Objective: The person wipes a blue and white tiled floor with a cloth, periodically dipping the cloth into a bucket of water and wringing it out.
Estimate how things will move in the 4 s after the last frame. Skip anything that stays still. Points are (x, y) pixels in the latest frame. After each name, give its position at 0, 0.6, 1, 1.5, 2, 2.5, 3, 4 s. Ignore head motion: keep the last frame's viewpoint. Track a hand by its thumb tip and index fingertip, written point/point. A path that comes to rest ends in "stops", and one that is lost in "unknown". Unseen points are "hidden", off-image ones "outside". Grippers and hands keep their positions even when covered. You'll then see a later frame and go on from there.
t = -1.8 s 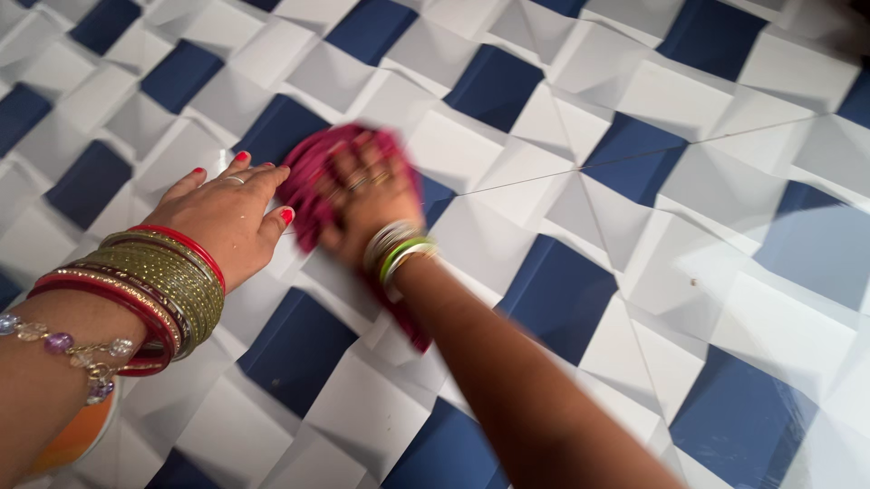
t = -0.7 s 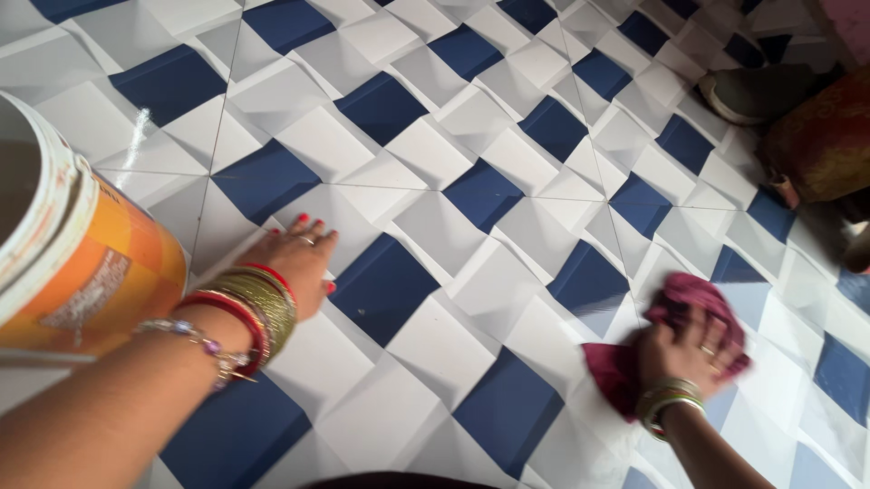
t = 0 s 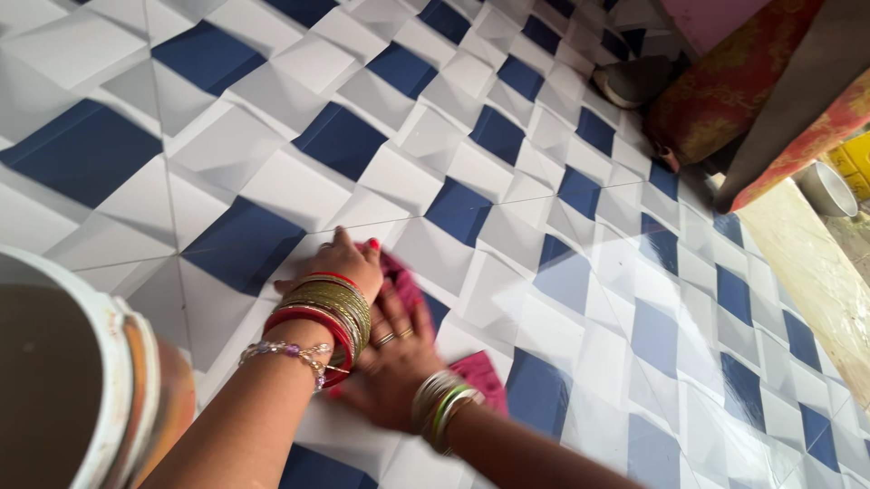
magenta cloth: (421, 326) (463, 376) (712, 409) (586, 237) (562, 312) (668, 390) (428, 400) outside
left hand: (374, 244)/(334, 231) (418, 292)/(398, 266) (446, 356)/(447, 277) (448, 355)/(457, 250) (447, 356)/(440, 258) (415, 383)/(414, 293) (336, 372)/(367, 296) outside
right hand: (332, 391)/(334, 318) (415, 416)/(397, 365) (698, 445)/(698, 424) (561, 243)/(572, 214) (551, 343)/(546, 305) (634, 396)/(661, 368) (375, 439)/(353, 415) (20, 208)/outside

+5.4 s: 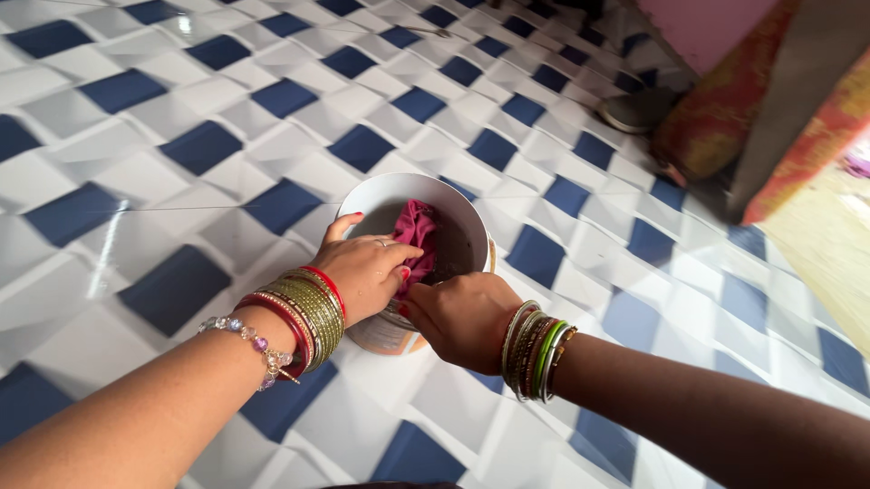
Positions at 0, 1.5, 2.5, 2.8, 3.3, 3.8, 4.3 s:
magenta cloth: (415, 242) (457, 216) (449, 274) (453, 240) (460, 187) (426, 167) (467, 176)
orange and white plastic bucket: (412, 265) (465, 291) stops
left hand: (392, 271)/(416, 253) (497, 286)/(423, 161) (453, 257)/(442, 224) (442, 250)/(444, 224) (457, 205)/(448, 158) (447, 178)/(405, 148) (466, 199)/(450, 160)
right hand: (409, 315)/(427, 314) (472, 218)/(470, 195) (464, 236)/(469, 208) (475, 252)/(474, 236) (444, 296)/(444, 224) (429, 247)/(442, 180) (425, 245)/(437, 232)

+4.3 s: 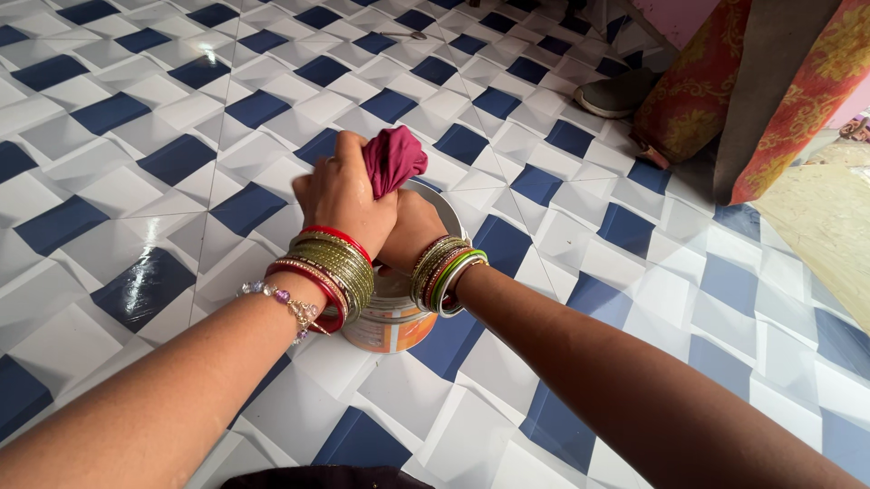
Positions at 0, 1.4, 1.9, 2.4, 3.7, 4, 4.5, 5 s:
magenta cloth: (389, 166) (256, 169) (53, 284) (38, 386) (149, 449) outside (262, 359) (25, 333)
left hand: (389, 189)/(367, 151) (281, 183)/(220, 154) (84, 322)/outside outside outside outside outside outside
right hand: (348, 235)/(370, 224) (252, 250)/(291, 179) (132, 339)/(160, 249) (143, 352)/(101, 309) (136, 393)/(219, 340) outside (286, 383)/(270, 345) outside/(28, 310)

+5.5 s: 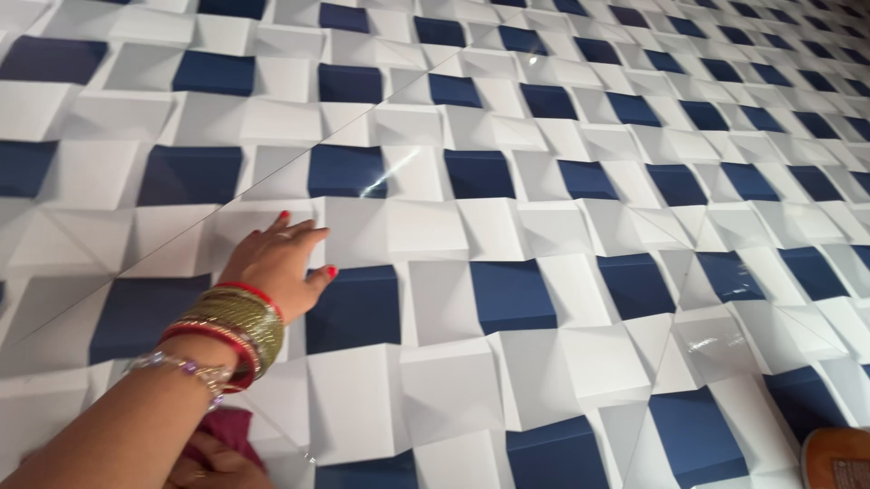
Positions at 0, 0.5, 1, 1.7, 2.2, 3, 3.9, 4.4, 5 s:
magenta cloth: (224, 435) (646, 304) (512, 192) (364, 378) (718, 413) outside outside outside outside
left hand: (327, 272)/(321, 230) (288, 344)/(310, 258) (291, 342)/(308, 259) (361, 277)/(353, 254) (514, 327)/(518, 298) (597, 399)/(600, 367) outside/(641, 443) (652, 434)/(640, 402) outside/(703, 469)
right hand: outside/(168, 434) (639, 347)/(672, 312) (485, 219)/(513, 188) (374, 437)/(359, 393) (694, 456)/(730, 425) outside/(464, 483) outside outside outside

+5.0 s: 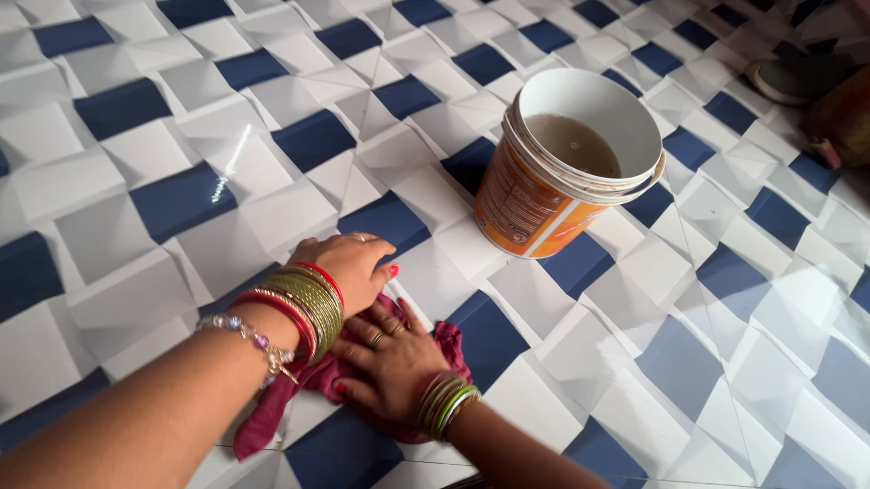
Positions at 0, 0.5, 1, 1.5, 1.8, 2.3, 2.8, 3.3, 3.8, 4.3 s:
magenta cloth: (360, 374) (715, 348) (849, 368) (653, 347) (797, 351) outside (678, 210) (821, 257) (822, 235) (720, 180)
left hand: (390, 267)/(383, 249) (525, 327)/(513, 314) (617, 334)/(610, 312) (662, 307)/(655, 271) (664, 308)/(658, 271) (639, 276)/(638, 209) (636, 279)/(644, 191) (645, 281)/(647, 198) (646, 284)/(644, 204) (645, 283)/(634, 203)
right hand: (344, 385)/(336, 335) (717, 383)/(730, 349) (804, 346)/(841, 335) (590, 369)/(581, 339) (766, 371)/(782, 333) outside (647, 233)/(656, 203) (803, 274)/(814, 259) (788, 231)/(812, 225) (701, 196)/(712, 176)

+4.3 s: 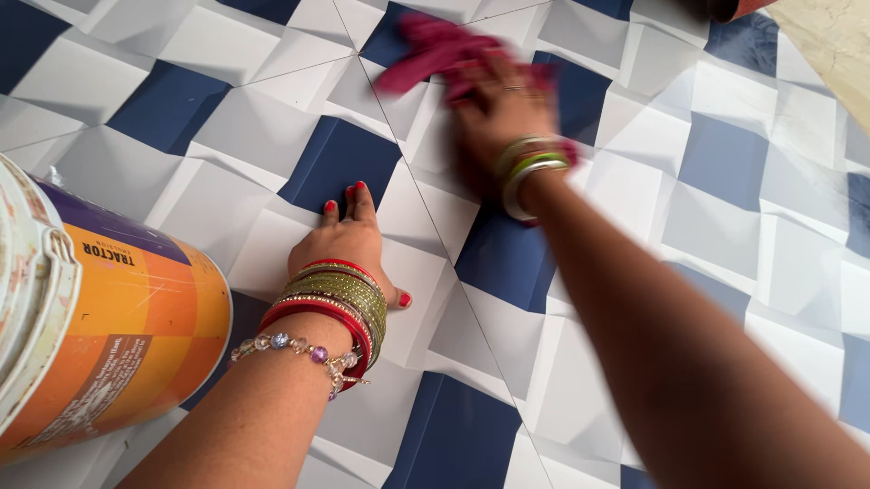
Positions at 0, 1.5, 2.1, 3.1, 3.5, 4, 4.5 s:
magenta cloth: (469, 75) (706, 421) outside (726, 455) (733, 384) outside (746, 184)
left hand: (403, 308)/(352, 182) outside/(559, 392) outside/(799, 445) (737, 384)/(790, 316) (696, 297)/(747, 248) (682, 235)/(710, 182) (740, 175)/(766, 112)
right hand: (461, 107)/(468, 65) (651, 428)/(668, 360) outside (674, 484)/(681, 402) (696, 419)/(715, 349) outside (706, 180)/(726, 142)

